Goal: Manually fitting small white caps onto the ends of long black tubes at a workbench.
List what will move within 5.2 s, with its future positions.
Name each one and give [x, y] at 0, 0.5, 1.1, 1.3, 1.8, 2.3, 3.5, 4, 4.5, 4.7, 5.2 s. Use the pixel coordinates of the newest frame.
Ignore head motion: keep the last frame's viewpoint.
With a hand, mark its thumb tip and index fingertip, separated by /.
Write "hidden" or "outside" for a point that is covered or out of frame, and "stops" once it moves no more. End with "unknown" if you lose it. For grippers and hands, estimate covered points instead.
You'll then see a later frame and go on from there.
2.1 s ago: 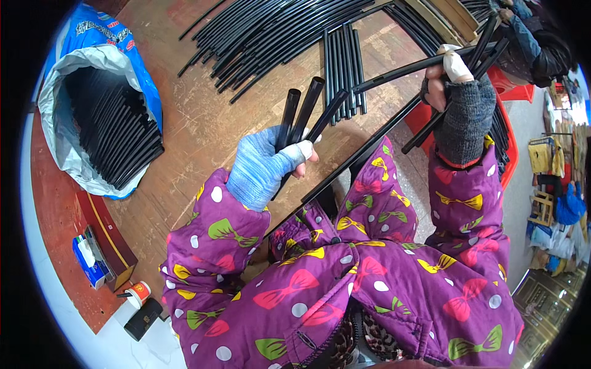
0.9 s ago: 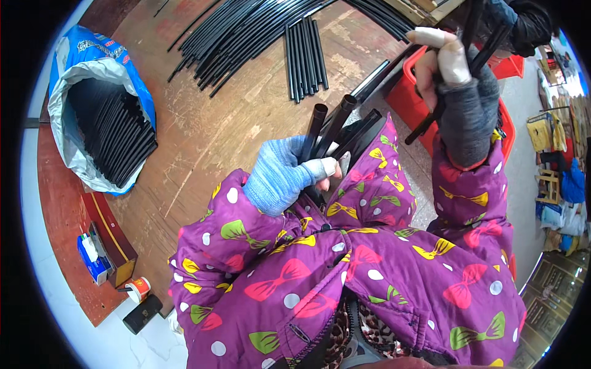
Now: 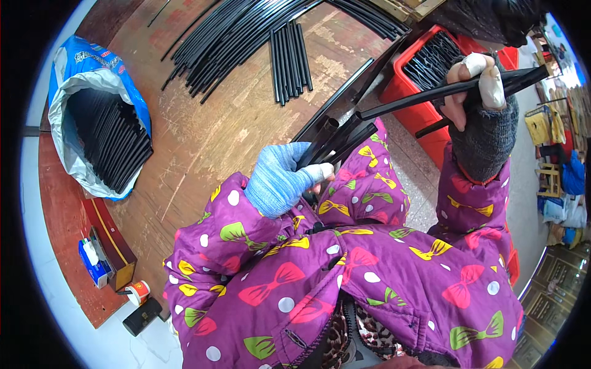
bunch of wide black tubes: [325, 152] [333, 154] [334, 152] [335, 152] [332, 151] [327, 149] [347, 157] [336, 134] [350, 132] [341, 111] [233, 24]
bunch of thin black tubes: [464, 90] [452, 87] [448, 74] [430, 74] [415, 68] [423, 62] hidden hidden hidden hidden hidden
left hand: [327, 169]/[327, 157] [331, 169]/[330, 167] [338, 169]/[335, 170] [340, 168]/[338, 172] [332, 167]/[332, 172] [325, 170]/[323, 177] [348, 169]/[349, 143] [336, 155]/[338, 148] [343, 162]/[348, 164] [323, 151]/[329, 154] [215, 45]/[205, 40]
right hand: [489, 71]/[464, 77] [469, 62]/[448, 68] [504, 30]/outside [480, 25]/outside [452, 22]/[409, 2] [436, 51]/[403, 44] [413, 133]/[390, 109] [450, 75]/[420, 22] [421, 35]/[392, 36] [408, 32]/[383, 34] [355, 48]/[355, 45]

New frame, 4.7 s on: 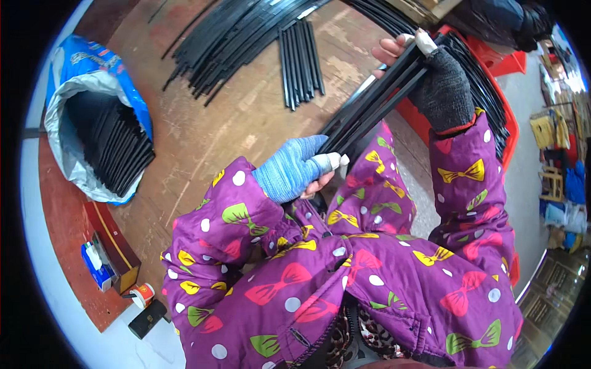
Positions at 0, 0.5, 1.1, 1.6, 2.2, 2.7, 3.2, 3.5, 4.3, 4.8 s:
bunch of wide black tubes: [356, 120] [237, 23] hidden hidden hidden hidden hidden hidden hidden hidden
bunch of wide black tubes: [312, 59] [312, 59] [312, 59] [312, 59] [328, 56] [405, 27] [392, 33] [401, 26] [399, 28] [322, 57]
bunch of thin black tubes: hidden hidden hidden hidden [382, 1] [382, 1] [380, 5] [390, 6] [390, 5] [296, 15]
left hand: [335, 160]/[341, 162] [218, 45]/[208, 39] [230, 51]/[226, 33] [303, 73]/[279, 67] [335, 85]/[330, 80] [323, 92]/[327, 88] [325, 98]/[330, 94] [326, 99]/[330, 95] [327, 101]/[329, 97] [340, 98]/[355, 79]
right hand: [426, 38]/[400, 39] [367, 50]/[366, 47] [348, 66]/[358, 52] [345, 54]/[356, 47] [319, 58]/[321, 59] [401, 36]/[408, 27] [396, 45]/[399, 38] [407, 36]/[410, 31] [405, 37]/[408, 31] [358, 96]/[362, 97]

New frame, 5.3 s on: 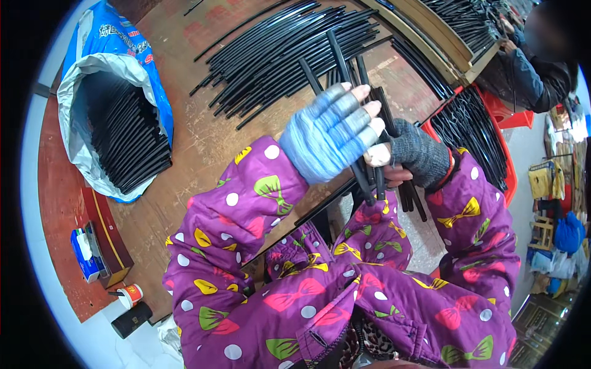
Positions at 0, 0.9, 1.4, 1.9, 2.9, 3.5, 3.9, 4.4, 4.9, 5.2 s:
bunch of wide black tubes: [356, 125] [334, 164] [324, 122] [329, 151] [357, 201] [370, 188] [371, 188] [363, 187] [362, 186] [360, 183]
bunch of thin black tubes: [397, 152] [401, 255] [394, 258] [528, 156] [518, 190] [523, 186] [502, 185] [509, 209] [526, 194] [519, 223]
left hand: [357, 141]/[378, 125] [335, 156]/[362, 146] [308, 111]/[316, 98] [340, 167]/[343, 166] [371, 217]/[371, 212] [383, 199]/[382, 196] [384, 204]/[382, 197] [375, 201]/[374, 196] [375, 196]/[373, 194] [372, 194]/[371, 194]
right hand: [376, 153]/[378, 161] [372, 140]/[361, 202] [424, 105]/[385, 125] [554, 129]/[531, 104] [531, 139]/[510, 127] [565, 155]/[528, 146] [540, 145]/[504, 139] [486, 147]/[473, 126] [467, 119]/[452, 101] [487, 140]/[462, 106]

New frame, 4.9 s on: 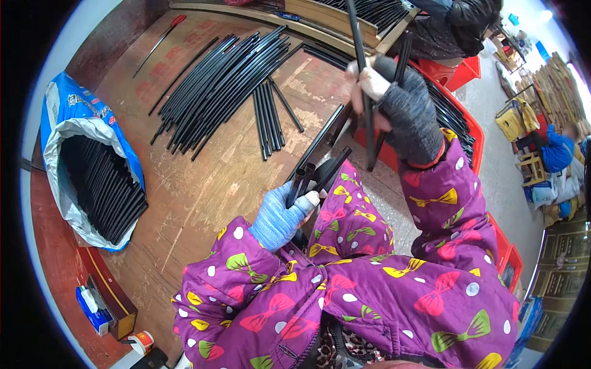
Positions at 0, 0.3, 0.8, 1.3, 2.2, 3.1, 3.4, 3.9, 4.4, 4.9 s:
bunch of wide black tubes: [305, 184] [302, 183] [304, 174] [304, 179] [306, 184] [315, 189] [312, 188] [310, 183] [317, 180] [327, 183]
bunch of thin black tubes: [379, 92] [402, 118] [413, 108] [394, 121] [393, 128] [379, 120] [372, 119] [357, 124] [415, 115] [380, 107]
left hand: [317, 189]/[320, 190] [313, 189]/[318, 190] [314, 184]/[320, 179] [313, 186]/[317, 179] [319, 192]/[316, 177] [324, 201]/[325, 201] [321, 201]/[322, 207] [318, 194]/[320, 200] [326, 195]/[323, 199] [334, 196]/[323, 205]
right hand: [367, 80]/[353, 72] [400, 91]/[364, 72] [443, 81]/[398, 73] [411, 92]/[375, 102] [416, 94]/[376, 104] [381, 84]/[357, 99] [379, 86]/[355, 100] [347, 121]/[333, 121] [436, 41]/[386, 52] [414, 43]/[377, 40]

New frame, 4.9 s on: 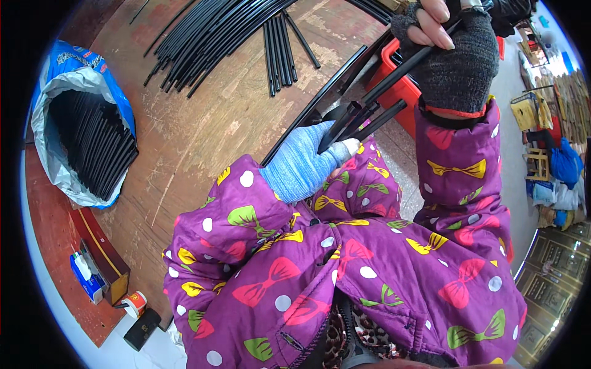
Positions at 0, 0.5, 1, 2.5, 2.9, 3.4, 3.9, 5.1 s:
bunch of wide black tubes: [349, 127] [336, 128] [325, 130] [330, 124] [364, 108] [408, 84] [408, 74] [361, 87]
bunch of thin black tubes: [429, 48] [408, 49] [443, 49] hidden hidden hidden hidden hidden
left hand: [356, 144]/[341, 153] [345, 143]/[342, 134] [335, 144]/[333, 145] [329, 153]/[325, 152] [339, 156]/[333, 164] [336, 150]/[334, 141] [294, 121]/[303, 117] [318, 147]/[325, 149]
right hand: outside outside [445, 8]/[394, 20] [318, 151]/[299, 125] [398, 72]/[373, 70] [409, 59]/[394, 60] [429, 39]/[400, 38] [404, 28]/[386, 27]

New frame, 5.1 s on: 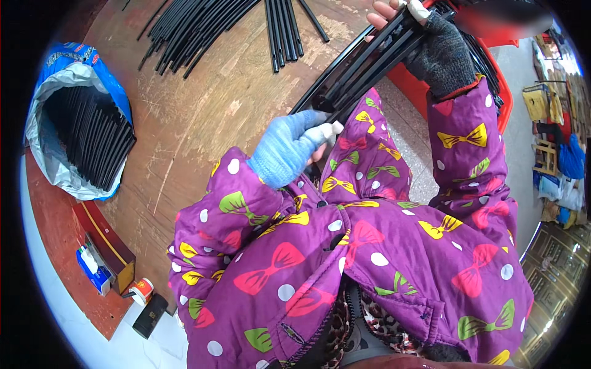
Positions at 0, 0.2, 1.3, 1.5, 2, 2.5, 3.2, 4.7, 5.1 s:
bunch of wide black tubes: [374, 65] [383, 59] [340, 61] [334, 60] [232, 9] hidden hidden hidden hidden
short black tube: [313, 17] [313, 17] [313, 17] [313, 17] [313, 17] [313, 17] [315, 5] [357, 66] [362, 70]
single black tube: hidden hidden hidden hidden [391, 46] [373, 42] [258, 50] [277, 92] [282, 98]
left hand: [327, 128]/[334, 131] [305, 146]/[310, 146] [289, 105]/[298, 99] [305, 120]/[310, 117] [207, 47]/[196, 44] [200, 21]/[195, 8] [247, 74]/[245, 63] [247, 112]/[243, 94] [255, 121]/[254, 106]
right hand: [422, 4]/[401, 2] [445, 1]/outside outside outside [394, 9]/[377, 7] [392, 6]/[365, 6] [324, 13]/[330, 0] [435, 61]/[420, 40] [429, 69]/[414, 47]

